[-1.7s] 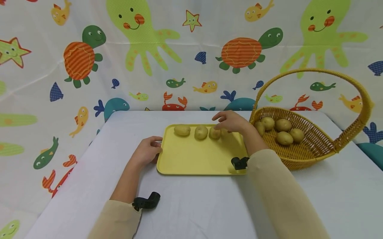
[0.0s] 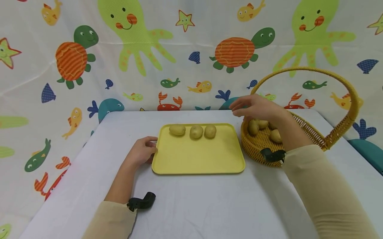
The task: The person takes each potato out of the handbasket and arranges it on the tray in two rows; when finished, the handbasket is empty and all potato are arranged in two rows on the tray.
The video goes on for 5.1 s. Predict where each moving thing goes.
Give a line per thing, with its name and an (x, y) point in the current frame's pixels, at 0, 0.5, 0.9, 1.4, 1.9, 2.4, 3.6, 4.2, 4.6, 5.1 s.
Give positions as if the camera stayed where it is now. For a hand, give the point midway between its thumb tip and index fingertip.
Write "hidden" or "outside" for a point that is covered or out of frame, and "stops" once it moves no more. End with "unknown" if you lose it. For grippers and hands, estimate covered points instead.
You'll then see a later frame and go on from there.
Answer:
oval yellow-brown potato: (276, 136) (276, 136) (276, 136) (276, 136) (276, 136) (273, 140) (270, 132) (267, 130) (265, 128) (260, 127)
right hand: (229, 111) (245, 112) (256, 112) (269, 122) (271, 130) (269, 139) (265, 132) (262, 128) (260, 126) (255, 125)

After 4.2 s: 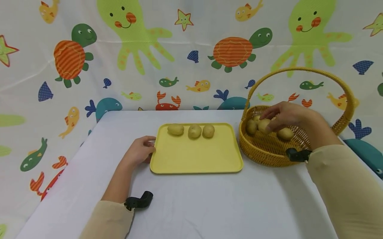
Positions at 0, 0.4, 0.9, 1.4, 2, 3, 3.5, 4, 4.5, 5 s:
oval yellow-brown potato: (266, 126) (264, 124) (260, 123) (249, 122) (235, 122) (225, 127) (222, 131) stops
right hand: (260, 125) (259, 122) (254, 121) (243, 119) (230, 120) (218, 126) (216, 129) (215, 131) (214, 129) (213, 124)

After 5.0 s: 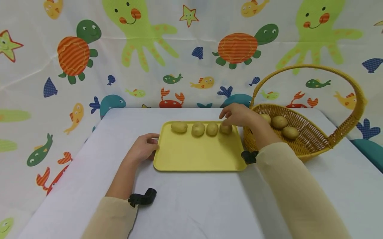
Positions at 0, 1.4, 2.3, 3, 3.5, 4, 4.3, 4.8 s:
right hand: (218, 121) (235, 116) (257, 110) (275, 107) (281, 118) (283, 128) stops

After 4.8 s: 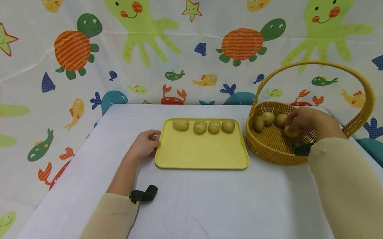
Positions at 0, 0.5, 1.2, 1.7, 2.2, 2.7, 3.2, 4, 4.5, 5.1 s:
round yellow-brown potato: (292, 131) (286, 122) (280, 116) (275, 117) (267, 120) (257, 123) (244, 125) (214, 128) (195, 132) (181, 140)
right hand: (286, 129) (281, 119) (274, 113) (268, 114) (259, 117) (249, 120) (236, 124) (208, 126) (189, 131) (174, 141)

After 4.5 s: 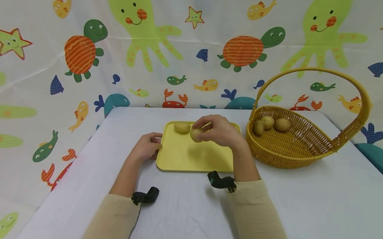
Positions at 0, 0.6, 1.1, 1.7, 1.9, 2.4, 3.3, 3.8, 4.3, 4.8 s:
round yellow-brown potato: (197, 135) (183, 142) (182, 147) stops
right hand: (191, 134) (176, 143) (175, 146) (173, 147) (173, 149) (173, 148) (176, 140) (179, 134) (185, 128) (206, 117)

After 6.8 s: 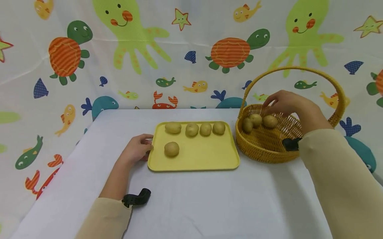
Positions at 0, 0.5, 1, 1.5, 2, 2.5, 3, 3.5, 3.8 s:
plump brownish potato: (270, 121) (270, 121) (268, 121) (269, 122) (267, 125) (267, 122) (265, 113) (267, 109) (268, 109)
right hand: (263, 110) (261, 108) (265, 116) (264, 121) (261, 124) (261, 118) (260, 108) (261, 103) (262, 104)

